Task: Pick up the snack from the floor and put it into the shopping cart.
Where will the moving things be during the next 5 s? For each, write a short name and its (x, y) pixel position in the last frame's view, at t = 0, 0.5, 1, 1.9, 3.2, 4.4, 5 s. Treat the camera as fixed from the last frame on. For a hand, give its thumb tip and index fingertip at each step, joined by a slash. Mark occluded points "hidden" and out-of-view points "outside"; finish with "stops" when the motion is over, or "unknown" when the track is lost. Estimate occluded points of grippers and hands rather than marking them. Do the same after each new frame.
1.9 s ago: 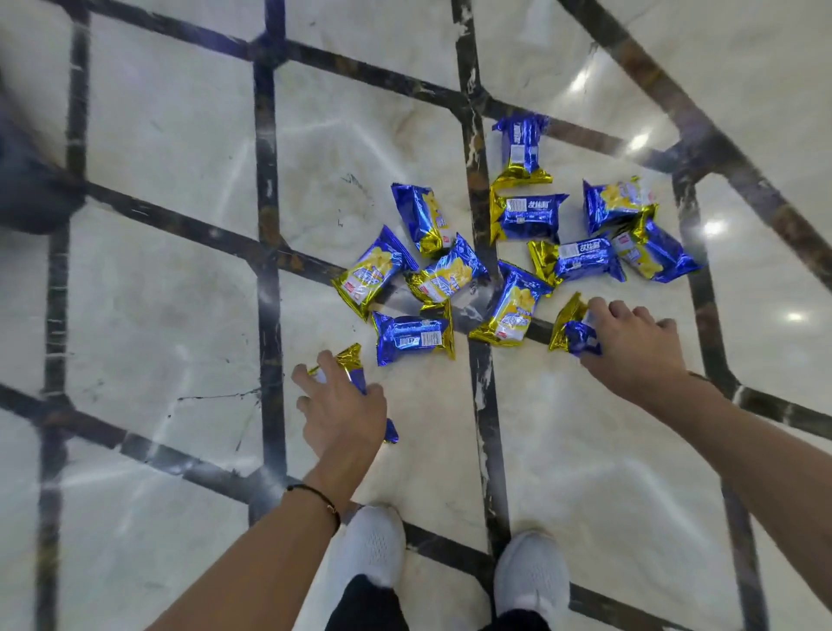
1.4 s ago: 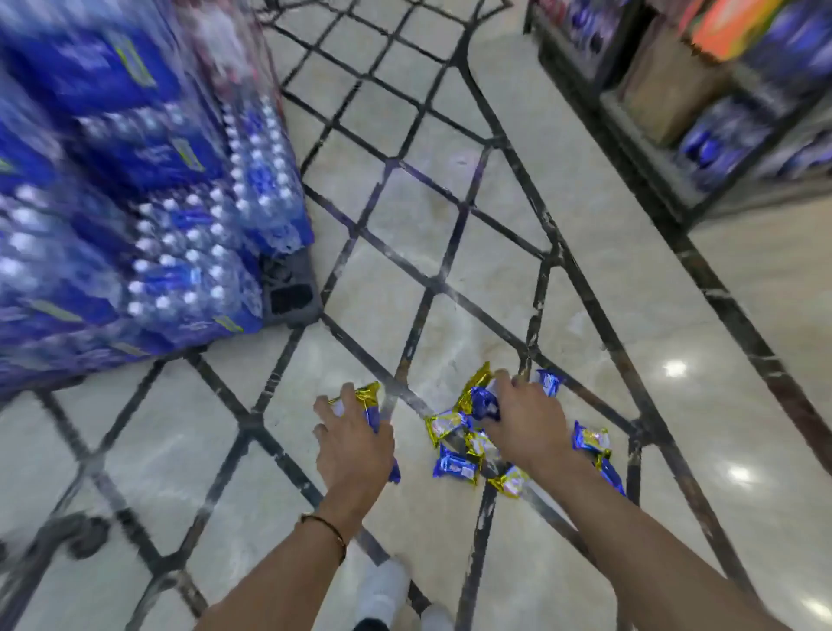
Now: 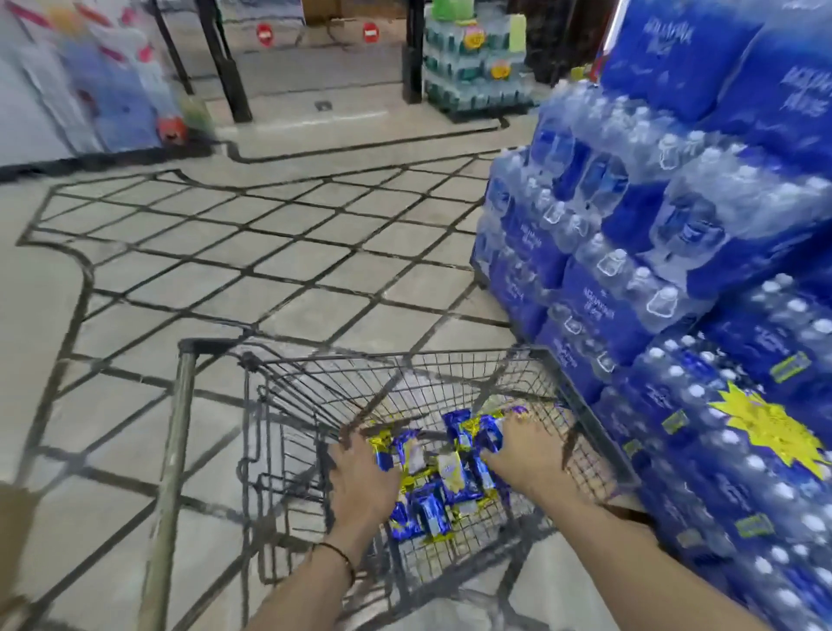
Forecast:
blue and gold snack packet: (491, 435) (465, 430) (464, 426) hidden hidden hidden hidden
left hand: (395, 467)/(360, 440) (416, 472)/(383, 450) (416, 460)/(390, 441) outside outside outside outside
right hand: (477, 447)/(509, 425) (455, 430)/(473, 415) (458, 423)/(476, 410) outside unknown

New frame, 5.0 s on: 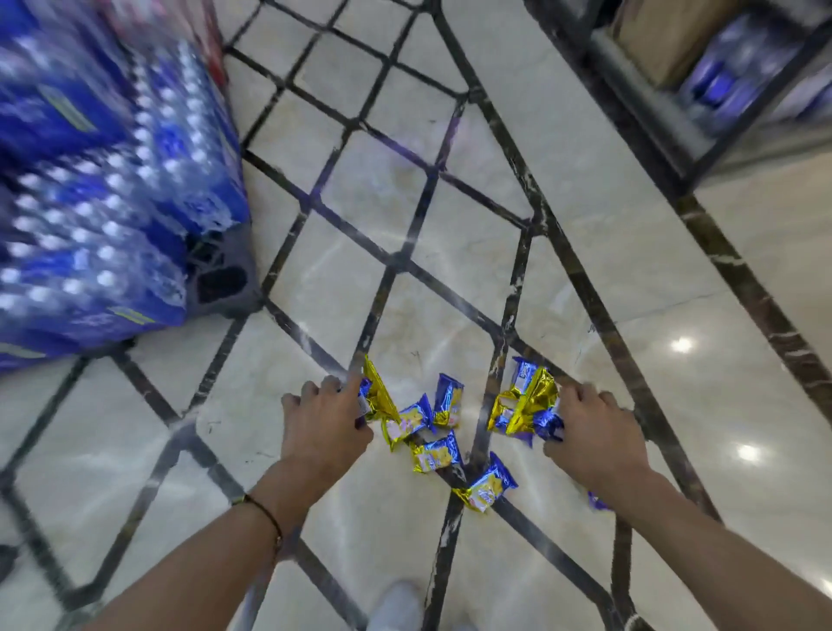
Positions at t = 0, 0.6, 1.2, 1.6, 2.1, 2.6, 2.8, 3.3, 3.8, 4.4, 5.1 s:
blue and gold snack packet: (364, 397) hidden hidden hidden outside outside hidden hidden hidden hidden hidden
blue and gold snack packet: (546, 411) outside hidden hidden outside outside outside stops

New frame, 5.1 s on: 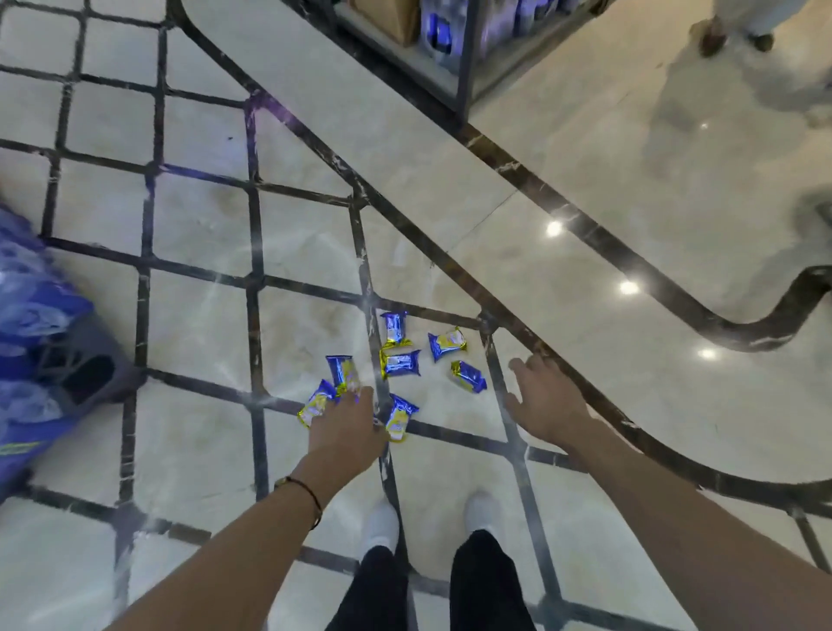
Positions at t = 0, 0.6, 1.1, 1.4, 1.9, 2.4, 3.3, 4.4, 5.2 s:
blue and gold snack packet: (399, 418) (399, 418) (399, 410) (387, 402) (213, 372) hidden hidden outside hidden
blue and gold snack packet: (468, 377) (468, 377) (457, 377) (454, 385) (333, 322) outside hidden outside hidden
left hand: (382, 427)/(366, 396) (416, 423)/(403, 398) (405, 422)/(400, 396) (395, 414)/(385, 385) (229, 403)/(193, 355) unknown
right hand: (508, 392)/(514, 365) (474, 395)/(470, 369) (455, 389)/(455, 366) (445, 395)/(449, 371) (327, 347)/(323, 304) outside unknown

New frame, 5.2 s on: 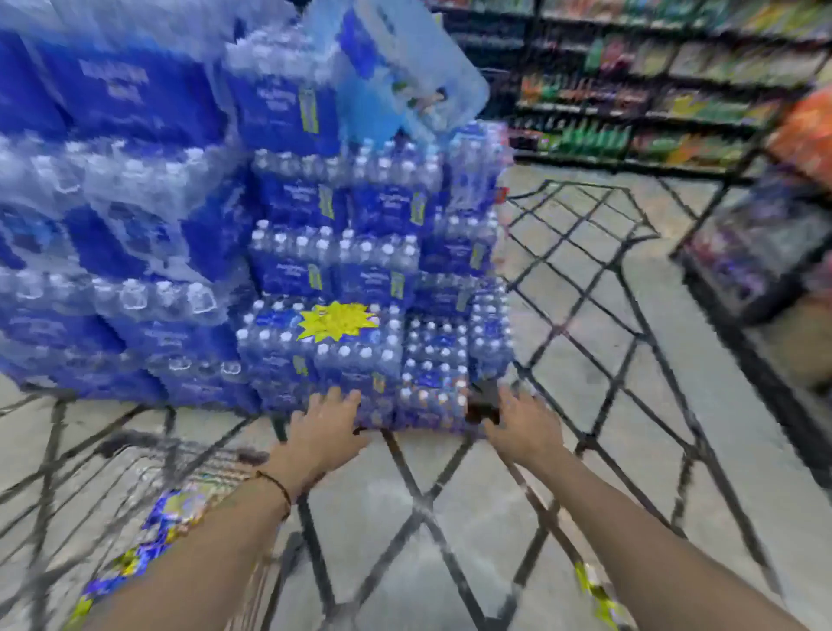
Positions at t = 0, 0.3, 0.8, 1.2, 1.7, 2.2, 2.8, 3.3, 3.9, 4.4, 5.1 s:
blue and gold snack packet: (601, 579) (601, 579) (601, 579) (601, 579) (601, 579) (607, 579) (634, 542) (664, 453) outside outside outside
blue and gold snack packet: (704, 623) (704, 623) (704, 623) (704, 623) (704, 623) (693, 619) (735, 586) (770, 430) (453, 505) (99, 572) (161, 520)
left hand: (370, 434)/(357, 399) (643, 488)/(634, 452) outside (779, 596)/(767, 568) (668, 596)/(660, 577) (614, 595)/(611, 566) (643, 554)/(636, 525) (696, 468)/(652, 436) outside outside outside
right hand: (484, 418)/(500, 390) (822, 574)/outside outside outside outside outside/(691, 604) (733, 597)/(745, 586) (772, 444)/(777, 428) (452, 547)/(460, 481) (103, 600)/(133, 540) (163, 534)/(178, 504)

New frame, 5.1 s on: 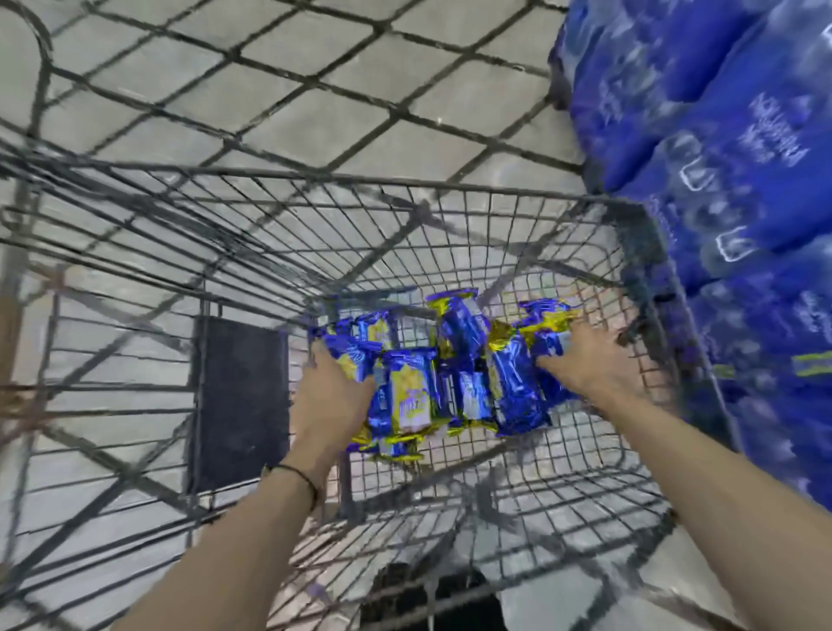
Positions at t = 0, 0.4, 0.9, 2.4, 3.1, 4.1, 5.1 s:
blue and gold snack packet: (343, 363) (359, 377) hidden hidden hidden hidden hidden
blue and gold snack packet: (551, 343) (560, 371) (592, 387) stops
left hand: (378, 375)/(321, 347) (385, 382)/(329, 347) (573, 388)/(527, 308) unknown
right hand: (536, 356)/(571, 343) (544, 364)/(578, 349) (748, 451)/(779, 420) unknown

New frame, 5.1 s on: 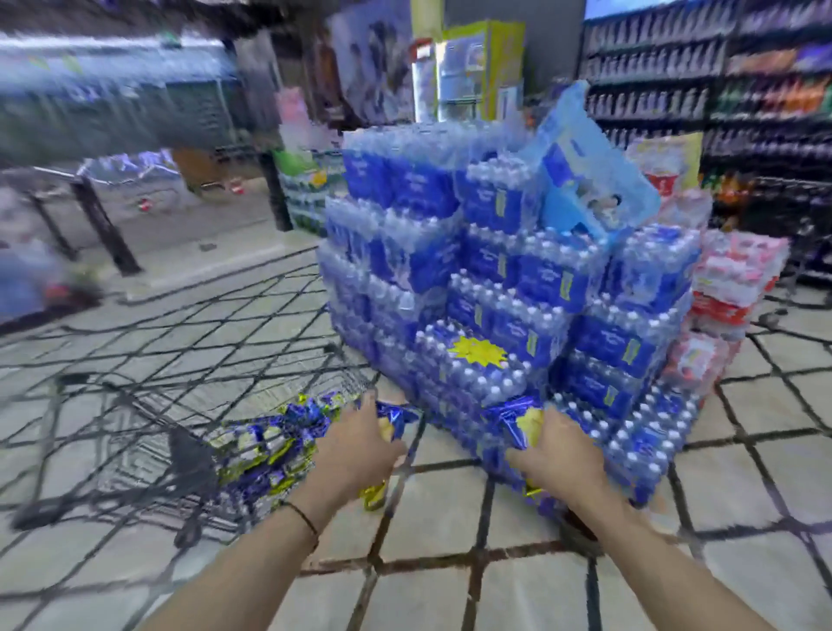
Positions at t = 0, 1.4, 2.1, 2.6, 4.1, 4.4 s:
blue and gold snack packet: (383, 429) (201, 416) (213, 443) hidden hidden hidden
blue and gold snack packet: (523, 429) (271, 381) (273, 399) (267, 387) hidden hidden
left hand: (405, 443)/(375, 397) (218, 411)/(192, 411) (230, 438)/(207, 440) (251, 390)/(239, 384) outside outside
right hand: (505, 452)/(538, 428) (267, 395)/(291, 378) (273, 416)/(293, 400) (299, 372)/(318, 362) outside outside

